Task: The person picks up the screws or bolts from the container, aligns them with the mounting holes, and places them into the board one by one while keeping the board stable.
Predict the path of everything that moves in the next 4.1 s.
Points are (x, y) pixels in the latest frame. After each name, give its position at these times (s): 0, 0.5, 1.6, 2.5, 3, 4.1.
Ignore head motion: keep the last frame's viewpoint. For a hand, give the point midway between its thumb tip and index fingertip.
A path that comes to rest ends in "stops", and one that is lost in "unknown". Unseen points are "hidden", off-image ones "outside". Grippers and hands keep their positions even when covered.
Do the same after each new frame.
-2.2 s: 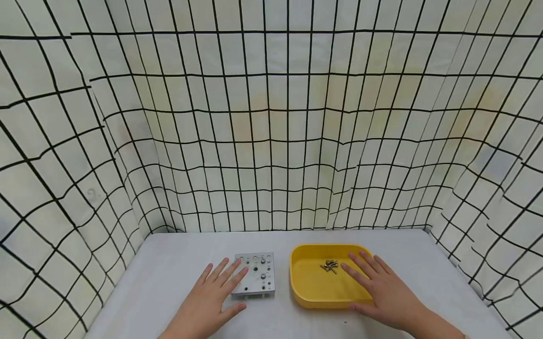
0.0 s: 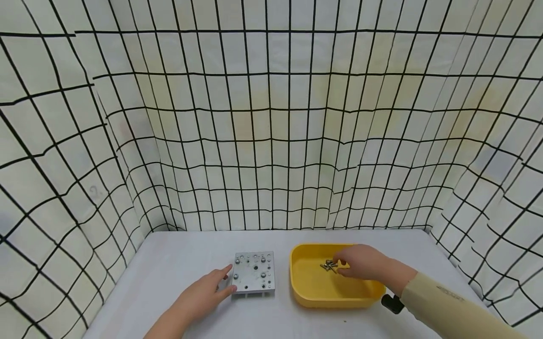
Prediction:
small metal screw: hidden hidden hidden hidden (327, 262) (308, 253)
right hand: (326, 269) (321, 269) (315, 268) (316, 268) (317, 262) (297, 248)

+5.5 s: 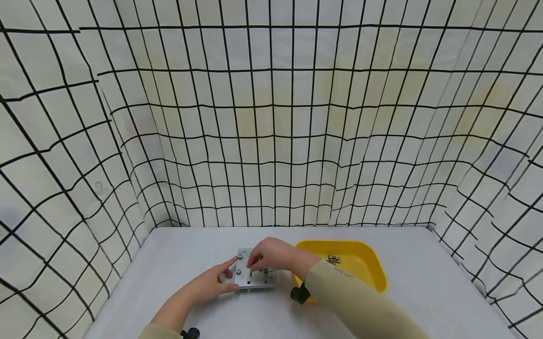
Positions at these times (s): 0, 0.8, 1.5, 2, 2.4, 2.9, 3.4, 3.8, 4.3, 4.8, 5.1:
right hand: (240, 269) (237, 279) (237, 281) (243, 269) (269, 252) (315, 247) (321, 254) (323, 261) stops

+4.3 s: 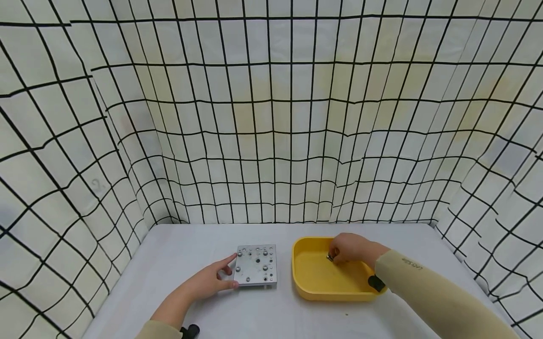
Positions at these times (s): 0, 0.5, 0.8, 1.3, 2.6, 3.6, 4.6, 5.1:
small metal screw: hidden hidden hidden hidden (335, 257) (312, 251) (264, 269) (265, 276)
right hand: (323, 259) (323, 260) (323, 260) (320, 262) (325, 255) (302, 248) (257, 267) (257, 273)

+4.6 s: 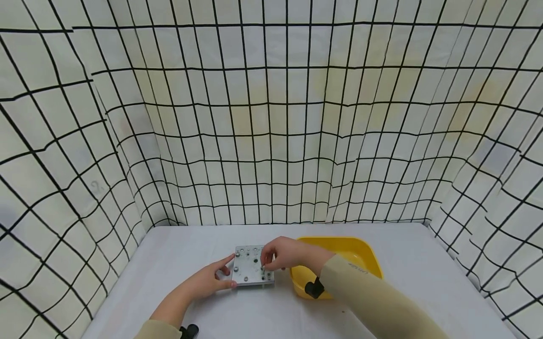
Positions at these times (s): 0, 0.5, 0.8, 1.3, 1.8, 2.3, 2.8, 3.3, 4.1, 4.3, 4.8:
right hand: (255, 267) (254, 273) (254, 274) (262, 259) (301, 253) (315, 256) (314, 260) (310, 260) (310, 259) (310, 256) (310, 252)

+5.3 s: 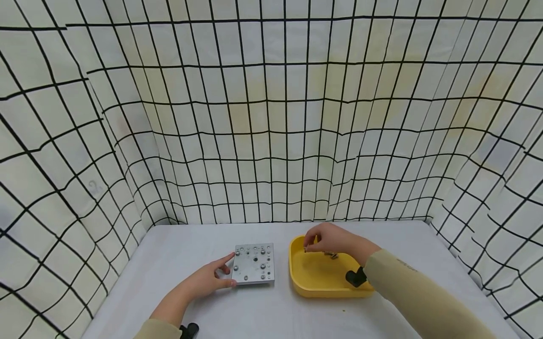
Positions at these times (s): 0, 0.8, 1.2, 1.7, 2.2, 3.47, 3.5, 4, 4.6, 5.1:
small metal screw: (305, 251) (269, 266) (268, 271) stops
right hand: (294, 248) (259, 262) (257, 270) (259, 270) (258, 270) (283, 253) (285, 252) (321, 251) (326, 257) (327, 258)

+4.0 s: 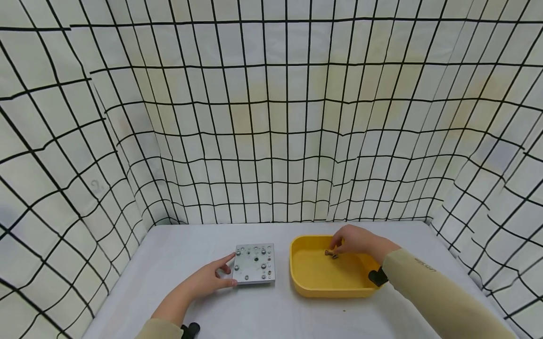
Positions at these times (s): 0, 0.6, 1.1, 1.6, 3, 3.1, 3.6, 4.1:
small metal screw: hidden hidden hidden hidden (328, 253) (326, 253) (311, 244) (285, 238)
right hand: (321, 251) (326, 257) (328, 258) (328, 257) (317, 252) (316, 251) (300, 242) (275, 236)

